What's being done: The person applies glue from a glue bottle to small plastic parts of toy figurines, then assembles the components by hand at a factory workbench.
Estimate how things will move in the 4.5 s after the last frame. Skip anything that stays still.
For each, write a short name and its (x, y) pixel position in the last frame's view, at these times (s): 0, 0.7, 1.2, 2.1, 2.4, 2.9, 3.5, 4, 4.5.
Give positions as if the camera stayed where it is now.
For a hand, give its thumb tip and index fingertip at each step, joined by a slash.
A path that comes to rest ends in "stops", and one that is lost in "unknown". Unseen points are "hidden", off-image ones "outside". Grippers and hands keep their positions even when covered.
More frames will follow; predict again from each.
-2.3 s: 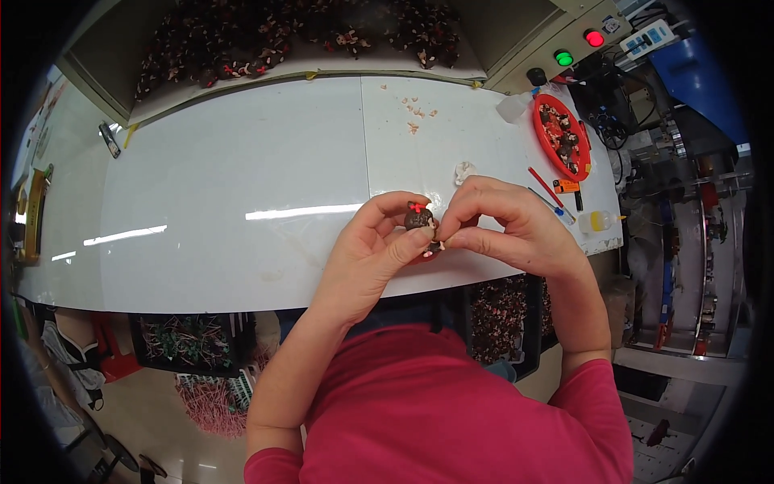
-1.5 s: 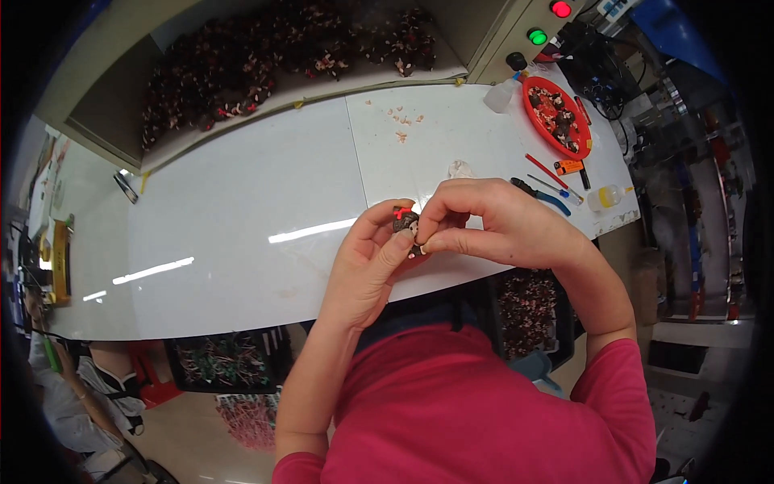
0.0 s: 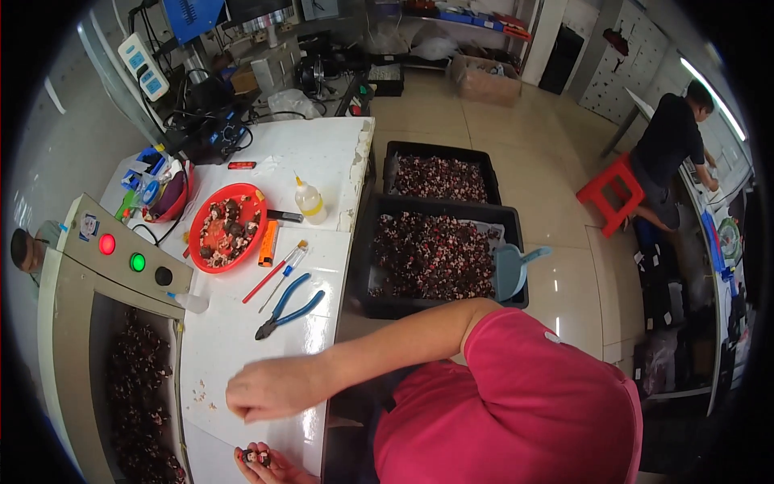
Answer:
brown doll figurine with red bow: (256, 456) (216, 416) (209, 409) (213, 408) (207, 401) (212, 405) (212, 403) (213, 405) (205, 399)
left hand: (256, 455)/(244, 443) (202, 423)/(210, 400) (198, 416)/(205, 397) (201, 399)/(218, 397) (195, 399)/(213, 394) (199, 405)/(216, 396) (199, 403)/(215, 394) (199, 401)/(217, 395) (199, 409)/(197, 390)
right hand: (254, 424)/(252, 412) (219, 279)/(212, 278) (200, 207)/(195, 205) (218, 221)/(220, 217) (215, 222)/(217, 220) (171, 225)/(163, 219) (213, 222)/(214, 218) (204, 220)/(206, 219) (154, 258)/(153, 261)

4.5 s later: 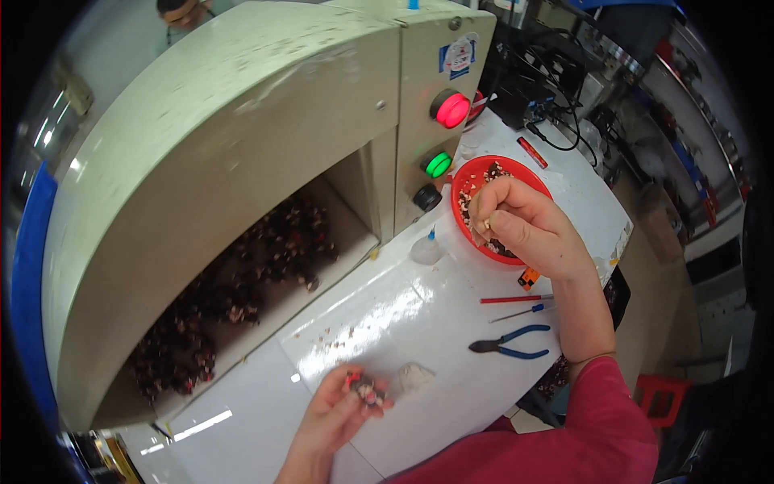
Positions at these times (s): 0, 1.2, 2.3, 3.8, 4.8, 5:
brown doll figurine with red bow: (365, 390) (360, 468) stops
tiny beige plastic figurine part: (487, 225) (375, 468) (380, 470) (375, 480) hidden hidden
left hand: (346, 395)/(355, 368) (368, 476)/(341, 462) (376, 472)/(348, 461) (355, 477)/(347, 443) (348, 478)/(349, 444) (346, 477)/(351, 445)
right hand: (490, 220)/(479, 216) (390, 465)/(385, 468) (393, 466)/(391, 471) (392, 476)/(385, 477) stops

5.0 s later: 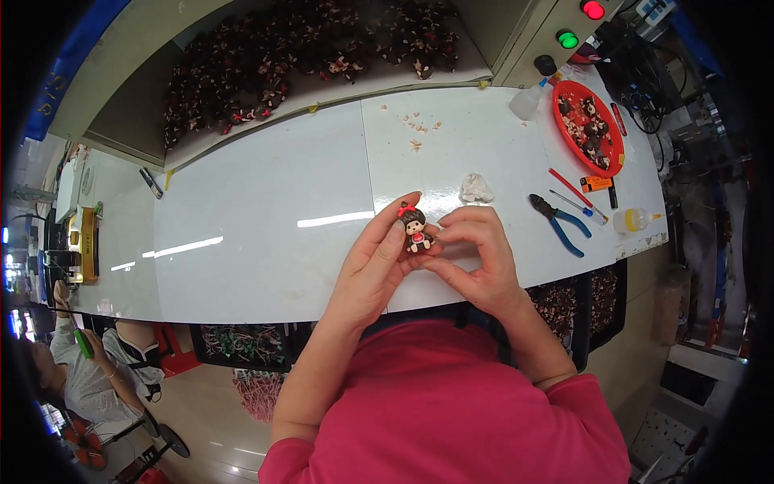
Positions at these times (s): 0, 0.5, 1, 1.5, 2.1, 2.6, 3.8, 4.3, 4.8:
brown doll figurine with red bow: (415, 229) (419, 231) (428, 236) (428, 234) (434, 236) (436, 234) (436, 236) (430, 237) (429, 228)
left hand: (393, 225)/(413, 197) (397, 226)/(415, 204) (419, 231)/(425, 213) (419, 232)/(421, 211) (419, 229)/(421, 219) (422, 227)/(424, 216) (425, 249)/(424, 206) (419, 249)/(420, 206) (424, 245)/(410, 193)
right hand: (429, 263)/(445, 232) (431, 266)/(446, 241) (442, 254)/(441, 240) (444, 248)/(441, 237) (433, 259)/(454, 229) (436, 256)/(455, 230) (444, 251)/(456, 231) (437, 253)/(449, 232) (436, 247)/(446, 222)

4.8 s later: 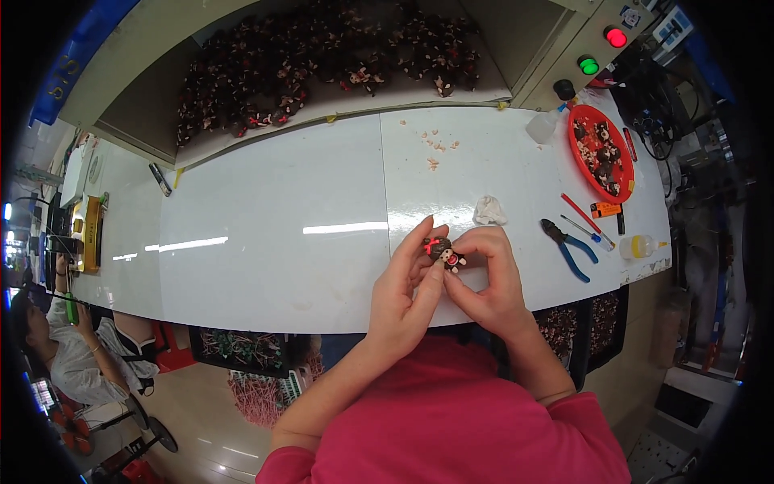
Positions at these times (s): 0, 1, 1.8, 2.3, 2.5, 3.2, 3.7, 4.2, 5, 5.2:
brown doll figurine with red bow: (444, 254) (441, 279) (444, 291) (448, 300) (440, 298) (457, 285) (453, 281) (453, 295) (453, 297) (447, 296)
left hand: (438, 270)/(426, 218) (437, 306)/(436, 271) (435, 314)/(441, 282) (438, 330)/(451, 297) (432, 319)/(435, 289) (449, 316)/(452, 291) (444, 313)/(445, 287) (443, 318)/(444, 289) stops
right hand: (448, 272)/(461, 249) (450, 287)/(452, 257) (443, 307)/(452, 273) (440, 305)/(445, 280) (437, 309)/(448, 275) (456, 287)/(460, 254) (454, 282)/(459, 248) (445, 304)/(457, 265) stops

